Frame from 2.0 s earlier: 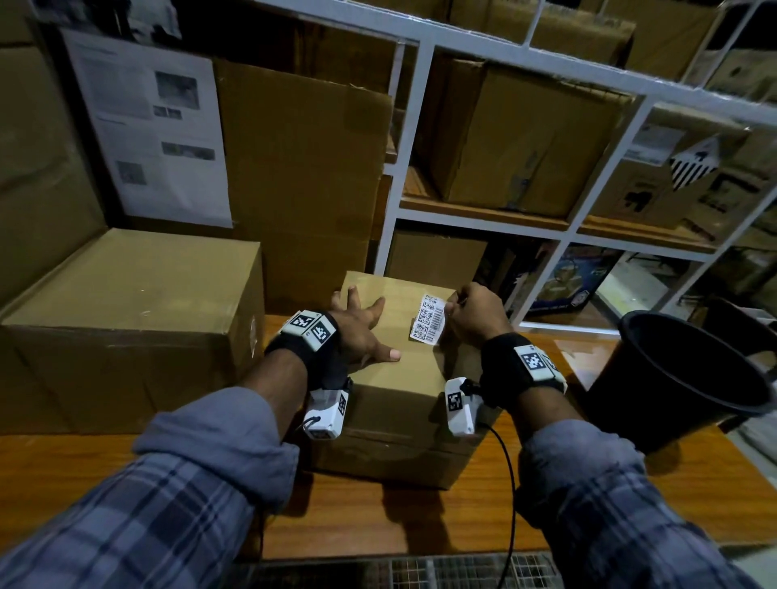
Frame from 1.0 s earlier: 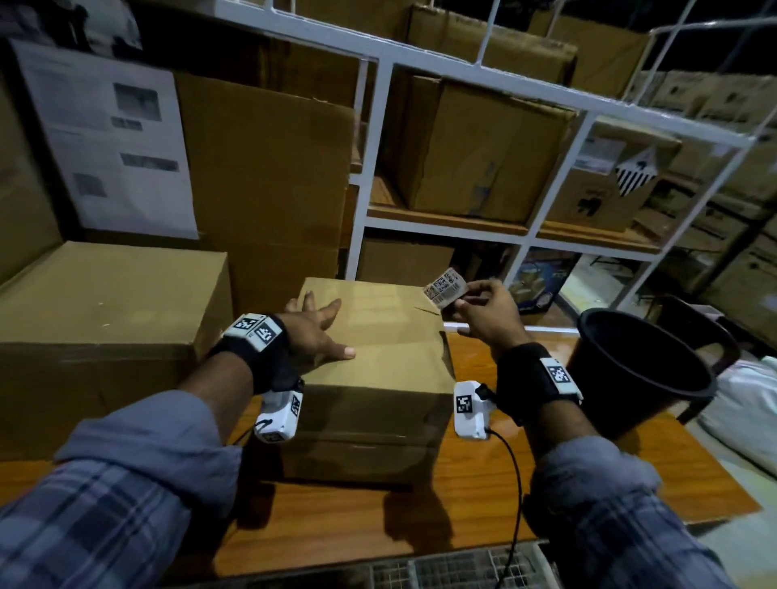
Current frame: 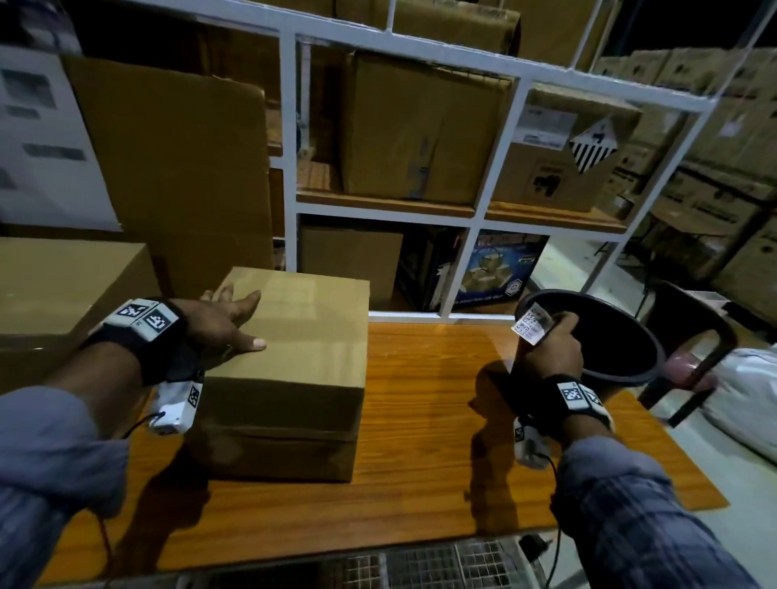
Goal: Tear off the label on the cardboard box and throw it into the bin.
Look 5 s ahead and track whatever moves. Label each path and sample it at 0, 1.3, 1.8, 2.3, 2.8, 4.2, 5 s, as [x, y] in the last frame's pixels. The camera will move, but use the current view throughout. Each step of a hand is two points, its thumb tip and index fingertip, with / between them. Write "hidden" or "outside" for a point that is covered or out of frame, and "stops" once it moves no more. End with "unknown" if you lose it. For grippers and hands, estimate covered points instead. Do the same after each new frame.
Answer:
white barcode label: [532, 323] [502, 363] [498, 375] [502, 390] [499, 389] hidden hidden
black plastic bin: [588, 352] [510, 369] [514, 368] [512, 368] [509, 369] [522, 422] [523, 358]
left hand: [265, 345]/[258, 294] [483, 386]/[440, 351] [481, 391]/[457, 357] [477, 389]/[461, 362] [477, 393]/[448, 366] [470, 384]/[473, 371] [472, 337]/[476, 351]
right hand: [528, 347]/[555, 327] [530, 366]/[528, 367] [525, 375]/[544, 348] [506, 369]/[527, 376] [516, 368]/[517, 366] [540, 386]/[543, 384] [505, 404]/[505, 397]

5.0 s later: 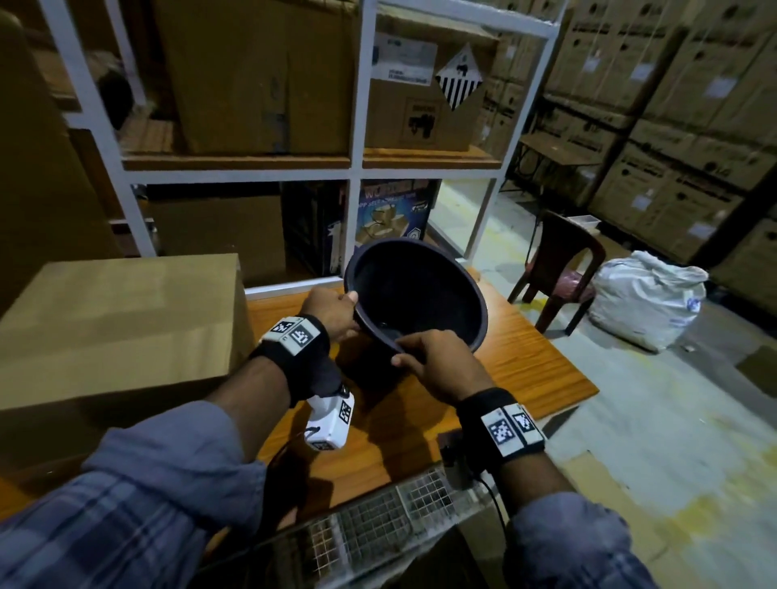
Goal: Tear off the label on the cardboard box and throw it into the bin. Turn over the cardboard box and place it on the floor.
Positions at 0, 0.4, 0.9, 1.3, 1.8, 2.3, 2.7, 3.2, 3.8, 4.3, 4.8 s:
small taped cardboard box: [121, 358] [121, 358] [121, 358] [121, 358] [106, 381] [20, 385] [3, 367] [50, 333] [56, 407] [58, 404] [12, 427]
black plastic bin: [413, 306] [425, 293] [469, 288] stops
left hand: [354, 295]/[359, 309] [344, 289]/[340, 285] [319, 273]/[319, 266] [222, 260]/[222, 249] [24, 363]/[6, 331] outside outside outside outside outside outside
right hand: [393, 356]/[395, 349] [416, 316]/[410, 302] [464, 299]/[459, 293] [365, 307]/[388, 285] [157, 406]/[213, 318] [74, 332]/[156, 266] [61, 331]/[123, 224] [117, 344]/[234, 299] [138, 351]/[180, 307] [113, 343]/[181, 303] [89, 391]/[165, 328]

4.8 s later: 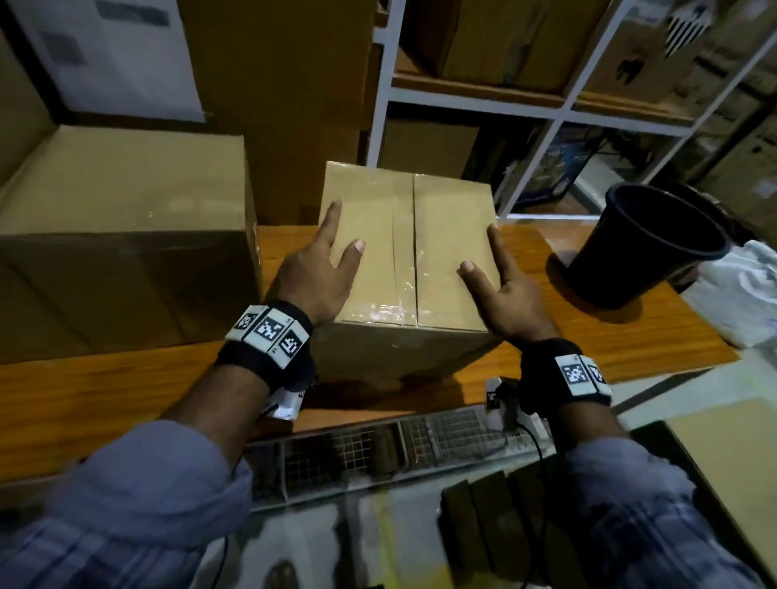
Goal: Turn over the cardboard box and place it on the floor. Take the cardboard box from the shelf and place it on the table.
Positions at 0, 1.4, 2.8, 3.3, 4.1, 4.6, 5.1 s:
small taped cardboard box: [407, 277] outside [426, 554] [433, 561] outside outside hidden
left hand: [358, 237]/[332, 197] outside outside/[394, 548] [415, 586]/[407, 559] [402, 563]/[416, 529] outside [50, 241]/[42, 203]
right hand: [467, 261]/[498, 226] outside [437, 584]/[460, 543] [442, 582]/[460, 547] outside/[475, 547] [275, 540]/[277, 479] [248, 271]/[254, 237]

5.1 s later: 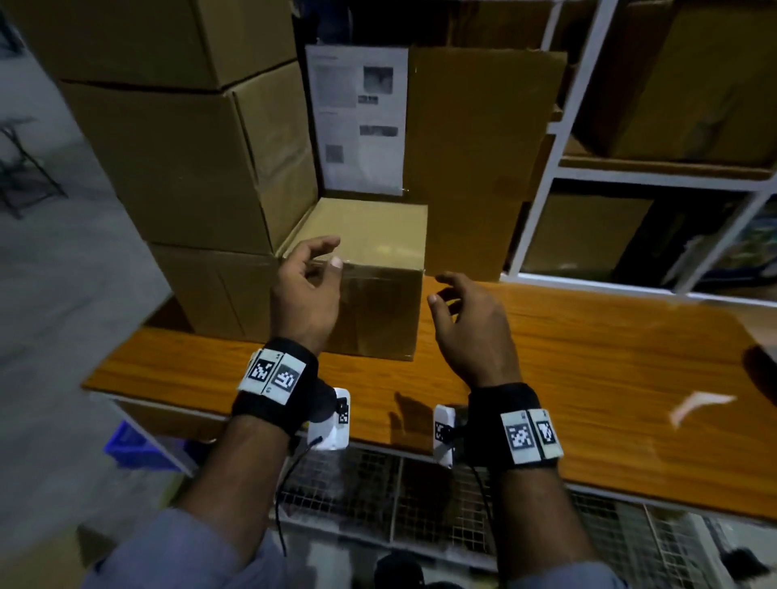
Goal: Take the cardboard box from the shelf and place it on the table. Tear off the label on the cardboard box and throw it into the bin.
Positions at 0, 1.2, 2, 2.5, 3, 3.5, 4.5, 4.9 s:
taped brown cardboard box: [361, 277] [397, 263] [423, 251] [416, 252] [406, 253] [399, 278] [423, 295] [422, 305]
small white shipping label: hidden hidden hidden [457, 217] [427, 218] [404, 236] [439, 250] [441, 256]
left hand: [332, 258]/[335, 237] [387, 249]/[383, 247] [400, 237]/[395, 233] [404, 208]/[396, 210] [357, 212]/[361, 216] [343, 252]/[339, 244] [438, 284]/[438, 262] [443, 280]/[428, 277]
right hand: [432, 293]/[438, 271] [442, 259]/[456, 265] [463, 222]/[460, 214] [435, 227]/[464, 222] [416, 229]/[447, 223] [412, 241]/[424, 236] [460, 255]/[458, 246] [454, 266]/[454, 257]

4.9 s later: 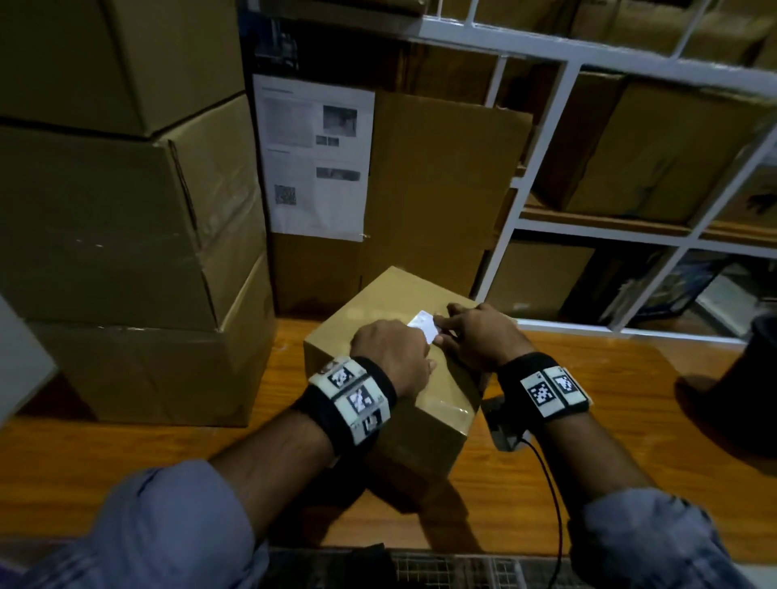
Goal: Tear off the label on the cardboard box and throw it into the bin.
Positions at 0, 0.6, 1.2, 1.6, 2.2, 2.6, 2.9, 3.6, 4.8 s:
taped brown cardboard box: [401, 379] [406, 390] [413, 390] stops
left hand: [432, 360]/[412, 353] [401, 350]/[375, 338] [400, 327]/[395, 311] [392, 322]/[396, 316] [393, 320]/[396, 312] [393, 317]/[396, 311] [393, 320]/[397, 310] [394, 322]/[397, 312] [395, 318]/[397, 303]
right hand: [436, 336]/[433, 322] [447, 341]/[439, 326] [451, 341]/[450, 327] [438, 335]/[447, 329] [446, 317]/[453, 319] [439, 317]/[450, 319] [435, 320]/[447, 320] [440, 328]/[446, 317] [443, 312]/[448, 312]

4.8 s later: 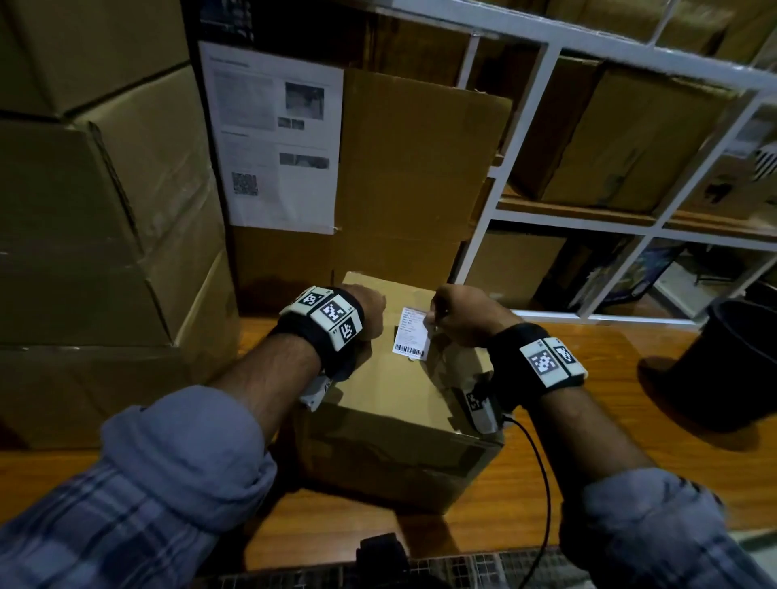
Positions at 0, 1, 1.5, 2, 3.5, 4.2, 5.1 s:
black plastic bin: [726, 364] [726, 364] [726, 364] outside [721, 358] [738, 364] [720, 354]
taped brown cardboard box: [396, 391] [396, 387] [584, 313] stops
small white shipping label: [412, 333] [437, 322] [571, 339] [707, 357] [682, 366] [697, 379] [712, 376]
left hand: [374, 320]/[375, 303] [379, 330]/[374, 303] [536, 326]/[511, 302] [644, 327]/[625, 313] [644, 347]/[634, 304] [657, 348]/[658, 305] [652, 343]/[644, 300]
right hand: [425, 313]/[431, 313] [458, 314]/[465, 318] [599, 335]/[608, 343] [737, 355]/[743, 354] [710, 368]/[713, 372] [729, 384]/[734, 383] [732, 372]/[746, 380]

